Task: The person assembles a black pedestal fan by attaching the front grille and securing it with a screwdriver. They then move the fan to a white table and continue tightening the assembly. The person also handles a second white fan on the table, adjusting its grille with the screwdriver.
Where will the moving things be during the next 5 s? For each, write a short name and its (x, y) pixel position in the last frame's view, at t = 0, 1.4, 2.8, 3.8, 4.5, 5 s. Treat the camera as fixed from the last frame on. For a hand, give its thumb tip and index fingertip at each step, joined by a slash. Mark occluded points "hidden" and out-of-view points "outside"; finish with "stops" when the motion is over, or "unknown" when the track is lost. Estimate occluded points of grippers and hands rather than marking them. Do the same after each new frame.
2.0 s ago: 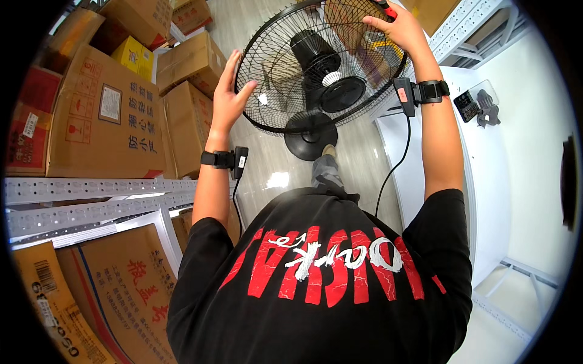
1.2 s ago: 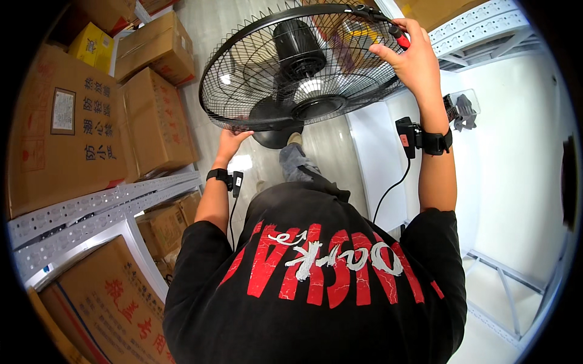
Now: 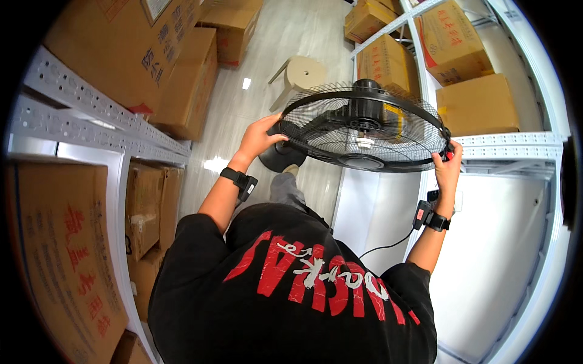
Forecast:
black pedestal fan: (360, 129) (361, 126) (352, 113) (347, 117) (347, 117) (353, 122)
red and black screwdriver: (449, 155) (406, 164) (394, 161) (391, 165) (386, 169) (393, 172)
left hand: (284, 141)/(280, 113) (271, 79)/(260, 63) (261, 85)/(260, 77) (254, 94)/(253, 86) (259, 94)/(253, 84) (257, 98)/(251, 85)
right hand: (431, 152)/(448, 141) (398, 167)/(402, 153) (387, 160)/(386, 159) (387, 163)/(387, 155) (381, 170)/(383, 161) (389, 171)/(397, 159)

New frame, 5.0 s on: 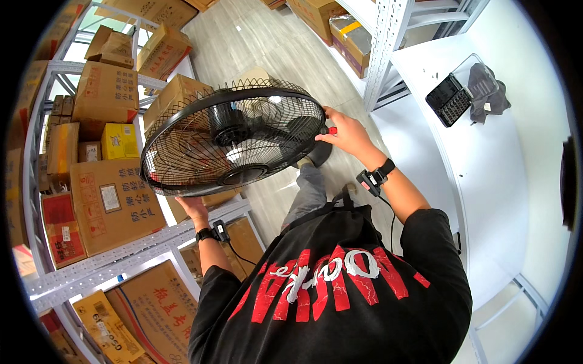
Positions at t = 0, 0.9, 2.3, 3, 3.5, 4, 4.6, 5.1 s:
black pedestal fan: (235, 141) (234, 137) (259, 157) (239, 132) (226, 121) (233, 117) (237, 128) (225, 135)
red and black screwdriver: (331, 131) (329, 127) (341, 142) (334, 111) (326, 102) (333, 105) (341, 112) (330, 67)
left hand: (173, 196)/(176, 183) (174, 196)/(178, 183) (199, 208)/(204, 195) (183, 199)/(195, 187) (172, 183)/(187, 173) (178, 181)/(193, 172) (172, 185)/(185, 174) (163, 182)/(174, 175)
right hand: (318, 139)/(326, 111) (318, 135)/(324, 115) (331, 142)/(323, 134) (320, 116)/(323, 112) (310, 106)/(318, 105) (319, 109)/(324, 104) (332, 105)/(332, 104) (311, 66)/(311, 58)

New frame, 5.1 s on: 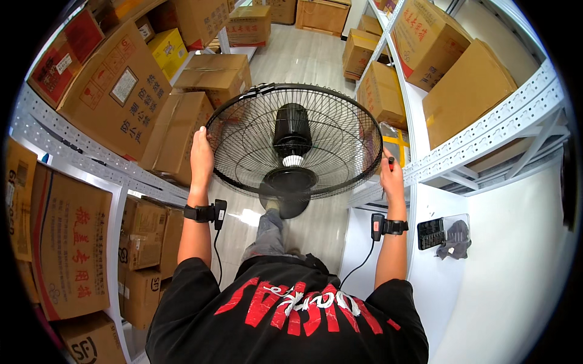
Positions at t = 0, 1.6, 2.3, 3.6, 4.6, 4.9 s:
black pedestal fan: (292, 147) (289, 151) (285, 156) (290, 135) (290, 146) (292, 145)
red and black screwdriver: (390, 167) (374, 180) (372, 183) (373, 176) (376, 183) (371, 185)
left hand: (201, 129)/(209, 132) (232, 147)/(215, 119) (195, 160)/(199, 140) (206, 150)/(219, 159) (213, 157)/(215, 161) (219, 157)/(219, 160)
right hand: (382, 157)/(381, 151) (377, 162)/(371, 160) (374, 164)/(369, 169) (381, 150)/(369, 164) (383, 161)/(377, 173) (383, 162)/(373, 175)

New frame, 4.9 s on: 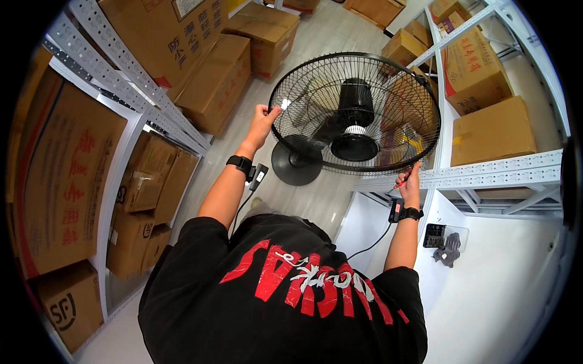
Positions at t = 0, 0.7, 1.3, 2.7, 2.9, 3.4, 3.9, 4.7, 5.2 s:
black pedestal fan: (353, 119) (353, 122) (352, 120) (352, 118) (351, 120) (352, 120) (351, 122) (360, 126) (364, 131)
red and black screwdriver: (404, 177) (393, 183) (386, 183) (436, 49) (423, 48) (392, 42) (397, 51) (455, 121) (462, 139)
left hand: (278, 107)/(272, 109) (277, 97)/(273, 100) (284, 114)/(275, 90) (287, 124)/(280, 99) (287, 125)/(280, 99) (288, 125)/(281, 97) (288, 127)/(281, 97) (306, 119)/(302, 76) (306, 120)/(304, 74)
right hand: (421, 162)/(408, 169) (411, 178)/(397, 174) (407, 178)/(396, 170) (426, 45)/(435, 51) (412, 46)/(424, 51) (383, 47)/(398, 46) (387, 58)/(400, 56) (450, 116)/(451, 119) (459, 134)/(459, 135)

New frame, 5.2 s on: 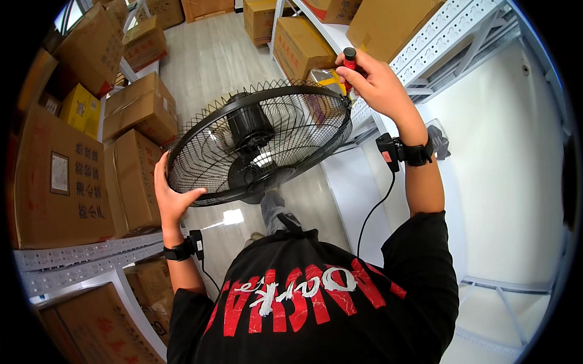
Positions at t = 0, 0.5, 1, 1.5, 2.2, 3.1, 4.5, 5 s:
black pedestal fan: (258, 146) (261, 144) (259, 145) (259, 147) (264, 148) (273, 150) (269, 152) (273, 155)
red and black screwdriver: (349, 69) (357, 82) (363, 96) (366, 111) (366, 113) (369, 121) (372, 126) (369, 138)
left hand: (204, 188)/(169, 153) (208, 180)/(175, 137) (210, 174)/(181, 128) (211, 174)/(184, 124) (216, 174)/(194, 118) (212, 174)/(194, 118) (210, 175)/(190, 118) (216, 182)/(199, 124)
right hand: (340, 69)/(343, 67) (350, 80)/(350, 79) (354, 95)/(353, 93) (367, 107)/(360, 95) (362, 111)/(361, 96) (361, 120)/(370, 115) (368, 125)/(368, 124) (360, 136)/(370, 133)

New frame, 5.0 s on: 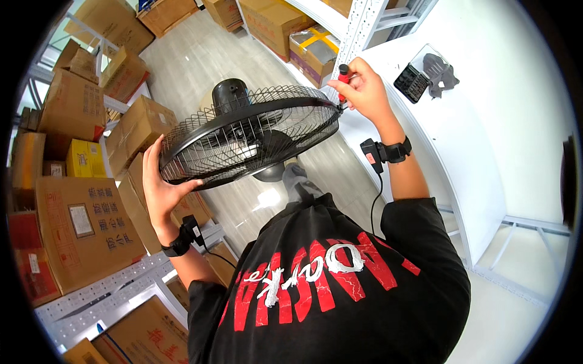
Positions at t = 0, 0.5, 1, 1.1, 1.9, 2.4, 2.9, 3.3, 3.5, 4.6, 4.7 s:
black pedestal fan: (244, 136) (244, 140) (238, 139) (237, 139) (232, 134) (227, 137) (226, 139) (227, 142) (227, 138) (245, 127) (247, 130)
red and black screwdriver: (343, 84) (342, 88) (342, 86) (342, 86) (340, 85) (337, 79) (336, 82) (339, 79) (333, 75) (341, 86) (343, 91)
right hand: (331, 85)/(343, 78) (334, 85)/(345, 82) (341, 86)/(335, 77) (341, 86)/(337, 79) (339, 82)/(339, 75) (339, 71)/(331, 63) (331, 76)/(329, 63) (331, 76)/(342, 73) (327, 79)/(330, 65) (330, 91)/(332, 82) (332, 95)/(332, 90)

